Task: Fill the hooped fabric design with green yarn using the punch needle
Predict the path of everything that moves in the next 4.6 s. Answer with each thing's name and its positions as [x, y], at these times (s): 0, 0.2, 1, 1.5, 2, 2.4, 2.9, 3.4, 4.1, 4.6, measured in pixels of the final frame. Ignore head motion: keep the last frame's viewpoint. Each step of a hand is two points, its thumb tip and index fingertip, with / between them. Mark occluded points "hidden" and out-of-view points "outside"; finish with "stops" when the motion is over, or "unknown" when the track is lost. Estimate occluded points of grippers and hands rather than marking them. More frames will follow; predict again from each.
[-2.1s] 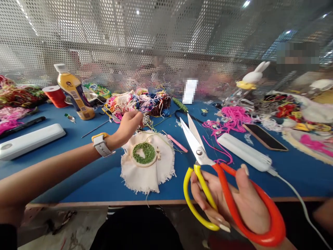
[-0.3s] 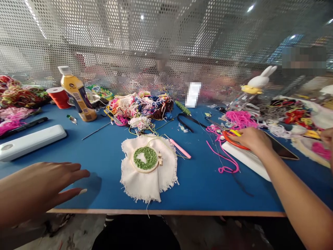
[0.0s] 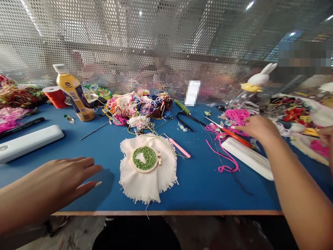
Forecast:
pink punch needle: [179, 147] [179, 147] [176, 141] [181, 144] [176, 146] [177, 143] [180, 141] [157, 106] [163, 100] [164, 102]
green yarn strand: [155, 131] [155, 131] [159, 137] [165, 126] [166, 128] [175, 142] [164, 143] [150, 129] [154, 131] [156, 131]
right hand: [231, 127]/[238, 127] [200, 130]/[199, 123] [175, 140]/[171, 135] [178, 134]/[173, 132] [175, 139]/[172, 132] [182, 135]/[182, 132] [188, 128]/[187, 132] [162, 92]/[158, 96] [167, 81]/[163, 82] [171, 78]/[165, 76]

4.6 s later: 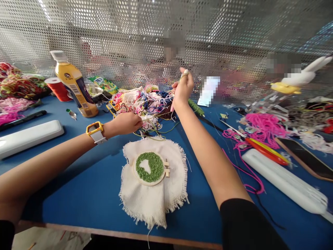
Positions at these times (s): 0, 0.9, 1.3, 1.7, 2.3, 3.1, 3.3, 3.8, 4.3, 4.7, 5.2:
pink punch needle: [175, 100] [173, 103] hidden hidden hidden hidden hidden hidden [156, 113] [174, 137] [189, 168]
green yarn strand: [162, 132] [151, 134] [155, 132] [138, 125] [137, 124] [138, 106] [137, 105] [135, 102] [132, 83] [156, 106] [165, 151]
left hand: [142, 124]/[135, 126] [134, 123]/[129, 123] [142, 103]/[147, 87] [137, 103]/[133, 101] [133, 107]/[134, 109] [137, 99]/[134, 101] [138, 95]/[134, 96] [133, 90]/[135, 90] [129, 78]/[131, 74] [160, 95]/[158, 103] [159, 144]/[162, 135]
right hand: [187, 72]/[179, 69] [188, 79]/[179, 77] [141, 94]/[148, 100] [136, 102]/[146, 108] [137, 110]/[146, 115] [135, 104]/[137, 114] [135, 105]/[138, 114] [136, 110]/[140, 118] [135, 96]/[136, 101] [157, 124]/[166, 121] [187, 150]/[184, 149]

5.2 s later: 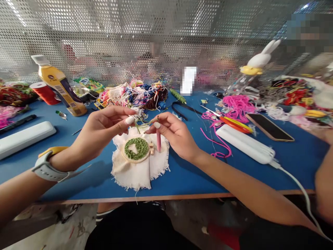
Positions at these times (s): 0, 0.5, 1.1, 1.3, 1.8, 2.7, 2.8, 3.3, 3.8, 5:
pink punch needle: [159, 138] [159, 142] [160, 144] [161, 143] [159, 147] [161, 144] [161, 144] [159, 146] [159, 143] [163, 141]
green yarn strand: [138, 126] [146, 136] [150, 141] [151, 141] [150, 143] [149, 142] [149, 142] [147, 138] [149, 133] [155, 121]
left hand: [132, 121]/[134, 115] [134, 143]/[136, 147] [135, 152]/[143, 148] [136, 152]/[141, 150] [135, 151]/[142, 147] [134, 148]/[141, 147] [135, 148]/[144, 146] [143, 146]/[145, 146] [141, 137]/[145, 139] [145, 134]/[153, 135]
right hand: [155, 124]/[155, 124] [154, 134]/[153, 136] [143, 153]/[145, 144] [144, 149]/[146, 144] [143, 154]/[142, 143] [145, 157]/[142, 142] [145, 156]/[141, 141] [145, 147]/[142, 137] [148, 146]/[145, 137] [149, 141]/[146, 132]

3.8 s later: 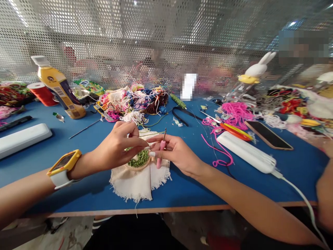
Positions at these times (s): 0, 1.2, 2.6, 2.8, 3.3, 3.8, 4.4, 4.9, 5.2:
pink punch needle: [161, 151] [166, 148] [152, 125] [155, 124] [150, 122] stops
green yarn strand: [151, 140] [157, 127] [145, 121] [146, 121] [141, 115] [144, 115] [145, 116] [145, 115] [143, 113]
left hand: [143, 144]/[147, 146] [147, 141]/[155, 141] [136, 125]/[140, 126] [137, 127]/[141, 130] [135, 114]/[136, 115] [140, 114]/[141, 116] [141, 118]/[141, 120] [140, 115]/[144, 115] [139, 116]/[143, 107]
right hand: [150, 154]/[147, 143] [152, 148]/[148, 138] [146, 118]/[148, 117] [150, 118]/[150, 118] [146, 118]/[144, 118] [145, 119]/[143, 124] stops

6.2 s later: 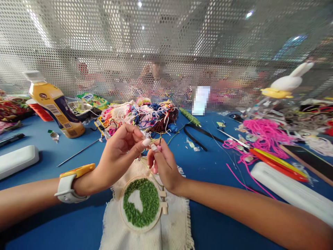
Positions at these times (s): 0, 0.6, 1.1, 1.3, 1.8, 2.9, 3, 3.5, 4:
pink punch needle: [158, 154] [158, 154] [155, 154] [154, 154] [153, 154] [153, 154] [155, 153] [163, 152] [166, 158]
left hand: [148, 143]/[144, 139] [149, 146]/[150, 142] [147, 147]/[147, 140] [147, 146]/[146, 139] [147, 147]/[145, 141] [143, 143]/[143, 136] [142, 142]/[142, 135] [145, 148]/[153, 144] [137, 154]/[140, 151]
right hand: [153, 145]/[150, 152] [154, 145]/[152, 150] [150, 148]/[149, 153] [148, 150]/[146, 153] [146, 152]/[144, 155] [146, 151]/[143, 150] [147, 149]/[144, 149] [156, 135]/[152, 138] [143, 150]/[143, 148]

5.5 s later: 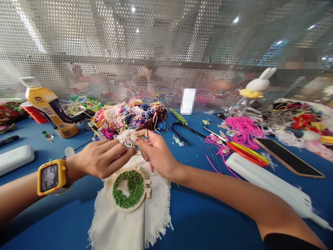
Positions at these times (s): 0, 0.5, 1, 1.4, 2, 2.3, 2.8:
pink punch needle: [150, 154] [151, 155] [148, 146] [148, 145] [150, 145] [147, 147] [149, 143]
left hand: [125, 154]/[132, 151] [128, 153]/[134, 149] [128, 150]/[132, 148] [127, 149]/[131, 146] [129, 150]/[134, 148] [128, 146]/[131, 145] [129, 148]/[133, 144]
right hand: [133, 138]/[133, 138] [133, 136]/[136, 145] [132, 136]/[134, 135] [134, 139]/[134, 131] [137, 139]/[142, 136] [133, 137]/[139, 129] [135, 138]/[141, 130]

